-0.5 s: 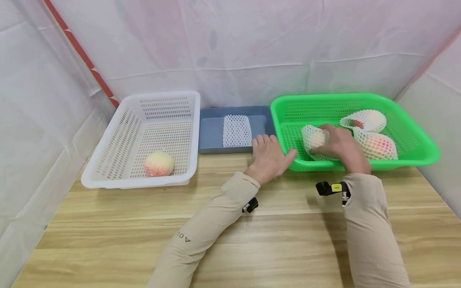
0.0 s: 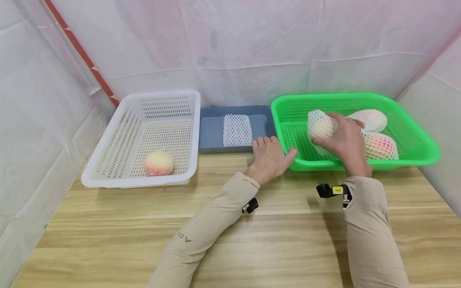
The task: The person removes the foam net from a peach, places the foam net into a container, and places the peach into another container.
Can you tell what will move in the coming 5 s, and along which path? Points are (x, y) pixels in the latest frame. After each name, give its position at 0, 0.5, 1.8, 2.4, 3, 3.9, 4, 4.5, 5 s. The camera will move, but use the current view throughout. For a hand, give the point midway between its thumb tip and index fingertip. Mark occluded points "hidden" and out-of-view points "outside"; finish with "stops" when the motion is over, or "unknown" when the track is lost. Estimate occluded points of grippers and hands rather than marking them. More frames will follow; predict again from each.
pink and yellow peach: (323, 129) (323, 124) (313, 124) (301, 126) (280, 131) (254, 156) (251, 160) (244, 178) (252, 165)
white foam net: (321, 129) (321, 123) (311, 123) (299, 125) (277, 129) (251, 155) (249, 159) (241, 179) (250, 164)
left hand: (293, 151) (293, 150) (279, 139) (263, 141) (246, 130) (237, 143) (236, 144) (239, 147) (236, 143)
right hand: (331, 127) (332, 122) (319, 122) (307, 123) (286, 129) (260, 159) (256, 164) (250, 181) (252, 172)

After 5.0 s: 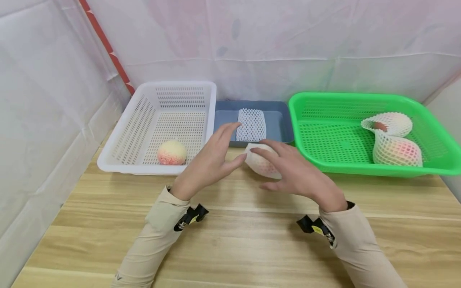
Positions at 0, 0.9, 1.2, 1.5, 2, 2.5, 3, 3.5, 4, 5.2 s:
white foam net: (263, 161) (264, 165) (264, 165) (264, 165) (264, 165) (264, 165) (260, 164) (258, 164) (257, 163) (251, 162)
left hand: (250, 139) (249, 140) (248, 141) (248, 140) (249, 143) (250, 145) (250, 151) (251, 152) (251, 152) (243, 159)
right hand: (264, 169) (280, 154) (280, 155) (280, 156) (279, 157) (275, 158) (270, 161) (272, 163) (268, 164) (265, 163)

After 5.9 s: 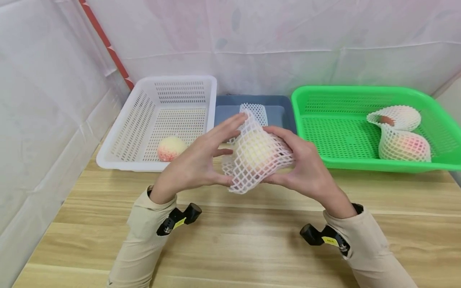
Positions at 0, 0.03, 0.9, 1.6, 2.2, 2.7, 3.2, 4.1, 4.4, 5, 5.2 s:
pink and yellow peach: (255, 153) (254, 153) (237, 156) (238, 161) (241, 161) (234, 150) (230, 149) (223, 151) (218, 152) (201, 154) (199, 154)
white foam net: (254, 155) (254, 155) (256, 155) (260, 161) (262, 161) (267, 152) (267, 150) (290, 138) (294, 133) (277, 130) (272, 129)
left hand: (248, 152) (248, 152) (249, 154) (258, 165) (259, 162) (253, 144) (249, 136) (240, 128) (236, 137) (218, 143) (218, 143)
right hand: (270, 156) (270, 157) (268, 158) (272, 163) (273, 162) (282, 156) (282, 155) (308, 139) (316, 134) (297, 131) (291, 130)

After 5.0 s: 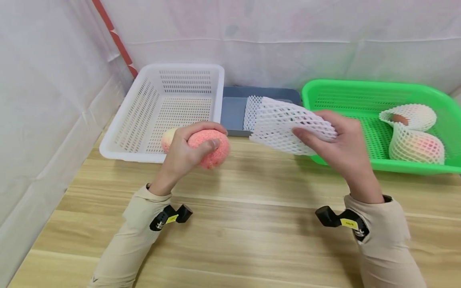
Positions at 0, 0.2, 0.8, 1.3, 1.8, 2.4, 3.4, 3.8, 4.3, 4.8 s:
pink and yellow peach: (209, 148) (207, 149) (209, 149) (204, 146) (204, 147) (204, 147) (205, 147) (204, 146) (184, 136) (180, 135)
white foam net: (289, 126) (284, 125) (266, 130) (255, 117) (247, 106) (248, 107) (242, 110) stops
left hand: (227, 137) (227, 137) (228, 137) (222, 132) (223, 133) (225, 135) (224, 135) (224, 134) (202, 121) (197, 118)
right hand: (309, 128) (303, 126) (289, 125) (274, 118) (266, 109) (253, 111) (242, 116) (243, 125) (246, 134) (246, 136)

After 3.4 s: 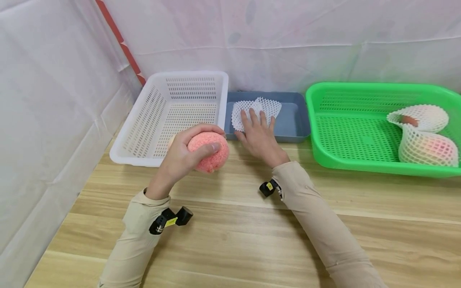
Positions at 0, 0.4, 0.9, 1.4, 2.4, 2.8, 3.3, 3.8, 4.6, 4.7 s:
pink and yellow peach: (208, 151) (207, 151) (186, 142) (182, 140) (167, 139) (150, 140) (149, 142) (152, 145) stops
left hand: (227, 139) (227, 138) (205, 126) (201, 124) (185, 123) (165, 126) (164, 131) (168, 137) stops
right hand: (246, 121) (248, 129) (251, 138) (251, 140) (250, 138) (250, 123) (254, 121) stops

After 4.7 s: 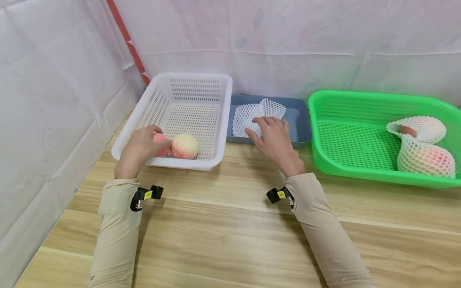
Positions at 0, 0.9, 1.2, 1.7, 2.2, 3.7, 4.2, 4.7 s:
peach wrapped in foam net: (426, 159) (426, 159) (426, 159) (426, 159) (426, 159) hidden (419, 155) (417, 155)
left hand: (170, 139) (174, 134) (186, 129) (232, 116) (289, 148) (328, 143) (327, 146) (327, 147)

